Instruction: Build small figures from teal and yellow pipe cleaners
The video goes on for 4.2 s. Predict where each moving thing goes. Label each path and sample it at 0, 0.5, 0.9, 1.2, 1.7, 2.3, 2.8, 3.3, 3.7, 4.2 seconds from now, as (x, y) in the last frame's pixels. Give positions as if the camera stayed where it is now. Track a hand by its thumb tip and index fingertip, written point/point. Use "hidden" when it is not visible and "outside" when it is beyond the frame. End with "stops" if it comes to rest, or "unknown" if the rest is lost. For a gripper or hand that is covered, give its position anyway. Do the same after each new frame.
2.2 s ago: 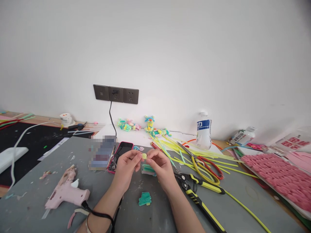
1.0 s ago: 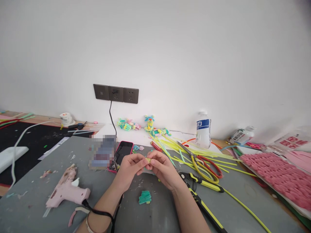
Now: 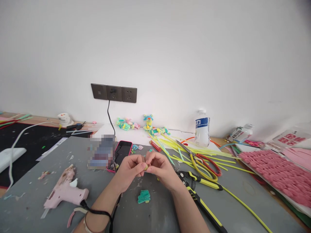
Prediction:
teal and yellow pipe cleaner figure: (150, 170) (150, 170) (150, 170) (150, 170) (150, 170) (150, 170) (155, 171) (156, 173) (152, 159) (148, 153)
black and yellow pliers: (190, 183) (190, 183) (190, 183) (190, 183) (190, 183) (190, 183) (190, 183) (198, 184) (200, 191) (198, 186)
small yellow pipe cleaner piece: (146, 168) (146, 161) (146, 160) (147, 159) (150, 152) hidden hidden hidden hidden hidden
left hand: (148, 162)/(139, 172) (147, 159)/(139, 170) (147, 155)/(142, 166) (147, 156)/(143, 165) (142, 151)/(143, 156) (147, 157)/(148, 157) (150, 171)/(153, 164) (151, 170)/(152, 164) (144, 152)/(146, 153) (144, 155)/(146, 151)
right hand: (146, 169)/(148, 166) (145, 163)/(145, 158) (145, 164)/(144, 159) (146, 163)/(145, 158) (149, 153)/(150, 152) (154, 150)/(152, 148) (188, 188)/(190, 182) (196, 193)/(196, 188) (201, 200)/(203, 196) (198, 194)/(201, 192)

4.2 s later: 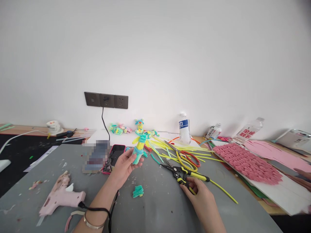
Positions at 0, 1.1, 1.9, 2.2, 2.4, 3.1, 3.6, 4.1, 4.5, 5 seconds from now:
teal and yellow pipe cleaner figure: (140, 147) (127, 146) (134, 151) (135, 152) (134, 152) (136, 148) (140, 149) stops
pink hot glue gun: (60, 195) (60, 195) (60, 195) (57, 196) (56, 194) (165, 157) stops
left hand: (137, 154)/(139, 151) (132, 150)/(131, 146) (140, 156)/(141, 153) (141, 157)/(142, 155) (141, 157)/(142, 155) (140, 156)/(141, 151) stops
right hand: (183, 183)/(186, 182) (176, 154)/(175, 154) (98, 207)/(94, 192) (69, 203)/(75, 182) (63, 208)/(72, 179) (166, 163)/(154, 161) (166, 164)/(154, 166) (165, 165)/(154, 169) (166, 165)/(155, 169) (168, 167)/(155, 165)

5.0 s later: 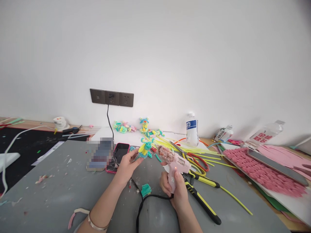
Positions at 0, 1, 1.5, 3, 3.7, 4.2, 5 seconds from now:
pink hot glue gun: (173, 161) (87, 166) (69, 185) (76, 185) stops
small yellow pipe cleaner piece: hidden hidden hidden (161, 139) (154, 142) hidden hidden
right hand: (175, 170)/(161, 166) (93, 184)/(104, 156) (78, 190)/(80, 171) (161, 138)/(161, 142) (156, 141)/(156, 144) stops

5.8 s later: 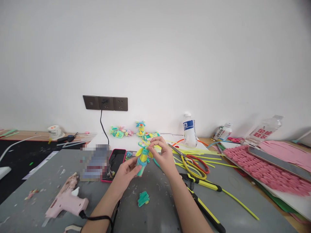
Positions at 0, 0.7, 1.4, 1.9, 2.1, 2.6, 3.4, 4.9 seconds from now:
teal and yellow pipe cleaner figure: (143, 157) (144, 158) (133, 153) (136, 151) (145, 145) (167, 133) (138, 147) (133, 149)
left hand: (142, 164)/(143, 157) (144, 166)/(144, 158) (134, 158)/(131, 153) (135, 158)/(132, 154) (136, 158)/(134, 155) (125, 154)/(122, 151) (136, 159)/(135, 154) (136, 160)/(134, 155)
right hand: (149, 146)/(150, 148) (149, 147)/(150, 150) (139, 154)/(138, 151) (138, 154)/(135, 153) (146, 146)/(142, 147) (168, 137)/(165, 137) (138, 154)/(139, 151) (75, 209)/(78, 207)

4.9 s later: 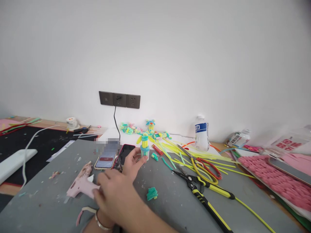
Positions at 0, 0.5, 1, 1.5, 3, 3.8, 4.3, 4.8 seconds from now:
pink hot glue gun: (83, 184) (79, 182) (155, 157) (170, 162) (168, 164) stops
right hand: (93, 192)/(95, 190) (89, 189)/(90, 174) (150, 167)/(145, 171) (170, 170)/(158, 169) (166, 172)/(158, 175) (169, 172)/(157, 169) (170, 173)/(158, 173) (168, 173)/(158, 175)

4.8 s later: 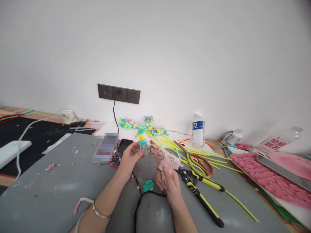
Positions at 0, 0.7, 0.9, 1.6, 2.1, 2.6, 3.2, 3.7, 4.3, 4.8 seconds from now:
pink hot glue gun: (166, 159) (165, 159) (166, 158) (166, 159) (164, 160) (164, 160) (176, 159) (83, 169) (77, 179) (77, 179)
right hand: (165, 166)/(155, 168) (163, 166)/(154, 170) (164, 166)/(154, 166) (164, 167)/(154, 168) (162, 167)/(153, 169) (162, 167)/(153, 167) (171, 164)/(167, 172) (86, 187)/(95, 159) (101, 190)/(102, 186) (148, 185)/(149, 184)

